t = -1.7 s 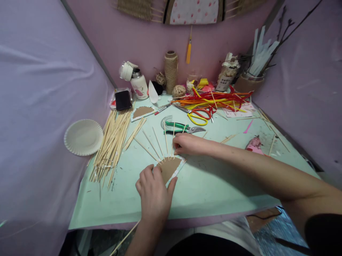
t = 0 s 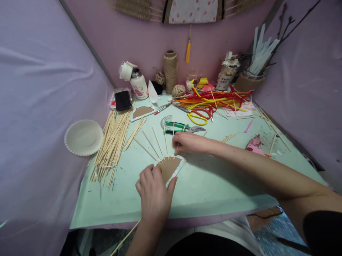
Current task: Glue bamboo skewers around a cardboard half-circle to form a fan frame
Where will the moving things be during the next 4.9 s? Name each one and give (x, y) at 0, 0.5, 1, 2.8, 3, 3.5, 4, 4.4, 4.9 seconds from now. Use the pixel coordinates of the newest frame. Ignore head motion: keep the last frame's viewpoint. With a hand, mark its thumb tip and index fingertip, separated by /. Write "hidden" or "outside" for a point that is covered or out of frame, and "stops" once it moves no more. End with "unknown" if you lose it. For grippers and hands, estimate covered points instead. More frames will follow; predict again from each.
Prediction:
pink hot glue gun: (256, 147) (256, 147) (256, 147) (260, 145) (209, 157) (186, 161) stops
bamboo skewer: hidden hidden hidden (286, 229) (258, 228) (237, 219) (236, 218) (241, 219) (238, 218)
left hand: (169, 176)/(160, 171) (171, 178)/(160, 170) (213, 157)/(218, 159) (234, 209)/(241, 204) (223, 214)/(230, 207) (215, 211)/(221, 204) (213, 211)/(220, 204) (213, 211)/(220, 203) (211, 209)/(218, 202)
right hand: (175, 154)/(174, 148) (204, 136)/(204, 135) (251, 158)/(249, 156) (245, 153)/(237, 155) (216, 162)/(214, 172) (199, 165)/(201, 180) (199, 165)/(201, 180) (200, 165)/(202, 180) (199, 164)/(203, 182)

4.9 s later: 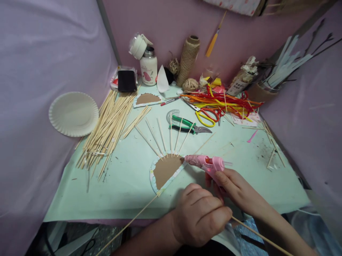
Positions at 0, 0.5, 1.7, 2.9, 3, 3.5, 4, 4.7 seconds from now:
pink hot glue gun: (208, 164) (207, 164) (209, 162) (285, 186) stops
bamboo skewer: (256, 234) (256, 233) (257, 231) (220, 162) (221, 164) (205, 143) (193, 143) (191, 143)
left hand: (223, 219)/(231, 213) (223, 218)/(231, 211) (223, 217)/(231, 210) (206, 178)/(211, 175) (206, 178)/(211, 175) (185, 178)/(189, 173) (179, 174)/(185, 166) (176, 171)/(183, 162)
right hand: (210, 168)/(209, 186) (210, 169)/(213, 189) (212, 166)/(214, 186) (247, 168)/(247, 160) (228, 172)/(224, 161) (207, 130)/(214, 117) (193, 132)/(196, 132) (193, 133)/(194, 135)

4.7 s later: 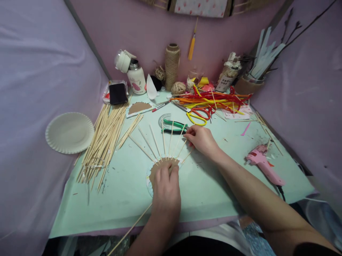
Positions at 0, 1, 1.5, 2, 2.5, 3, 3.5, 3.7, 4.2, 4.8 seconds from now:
right hand: (185, 135)/(186, 137) (183, 145)/(181, 146) (184, 149)/(182, 151) (184, 150)/(183, 152) (183, 150)/(184, 152) (183, 150)/(184, 152) (182, 150)/(183, 152) (182, 150)/(183, 151) (181, 148)/(182, 150) (180, 148)/(180, 150)

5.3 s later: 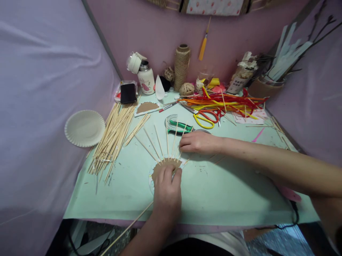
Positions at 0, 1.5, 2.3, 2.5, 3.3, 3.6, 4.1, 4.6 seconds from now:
left hand: (174, 175)/(182, 169) (176, 178)/(181, 172) (166, 139)/(171, 140) (169, 135)/(174, 138) (167, 133)/(172, 138) (166, 133)/(172, 138) (164, 134)/(170, 137) (160, 130)/(170, 133)
right hand: (183, 150)/(183, 151) (185, 148)/(178, 150) (205, 140)/(199, 139) (191, 150)/(186, 149) (181, 162)/(177, 158) (173, 184)/(171, 180) stops

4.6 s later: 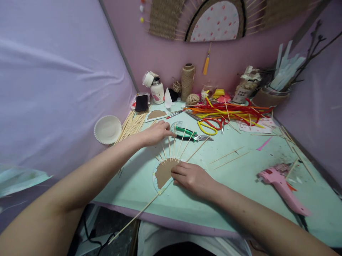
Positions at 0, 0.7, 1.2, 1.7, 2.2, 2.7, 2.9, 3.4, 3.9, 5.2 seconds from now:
bamboo skewer: (231, 161) (231, 161) (231, 161) (231, 161) (231, 161) (231, 161) (231, 161) (231, 161) hidden (224, 181)
left hand: (166, 133)/(174, 136) (165, 140)/(170, 144) (169, 150)/(169, 153) (171, 150)/(168, 154) (170, 149)/(172, 151) (173, 148)/(180, 151) (174, 150)/(182, 151) (172, 167)/(178, 160) (197, 206)/(206, 204) (215, 197)/(221, 199)
right hand: (173, 180)/(173, 179) (173, 180)/(172, 179) (173, 180)/(172, 179) (174, 180)/(172, 179) (173, 180)/(172, 178) (173, 179)/(173, 178) (174, 178)/(173, 178) (184, 176)/(181, 175) unknown

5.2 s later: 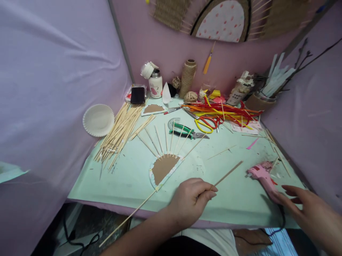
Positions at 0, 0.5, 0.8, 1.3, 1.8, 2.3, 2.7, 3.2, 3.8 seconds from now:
pink hot glue gun: (265, 180) (272, 178) (283, 176) (201, 162) (196, 161) (197, 161) (198, 160) (224, 156) (267, 172)
bamboo skewer: (226, 176) (215, 172) (226, 189) (250, 224) (255, 227) (254, 226) (252, 224) (245, 217) (209, 180)
left hand: (215, 192)/(220, 193) (206, 188)/(211, 191) (212, 200)/(215, 199) (214, 215)/(217, 209) (213, 215)/(216, 210) (214, 215)/(216, 209) (213, 214)/(216, 209) (213, 213)/(217, 209) (217, 205)/(211, 210)
right hand: (272, 188)/(272, 190) (267, 177)/(275, 188) (273, 179)/(264, 178) (207, 164)/(207, 179) (201, 164)/(204, 180) (201, 163)/(205, 180) (201, 162)/(205, 179) (224, 161)/(227, 175) (247, 185)/(240, 173)

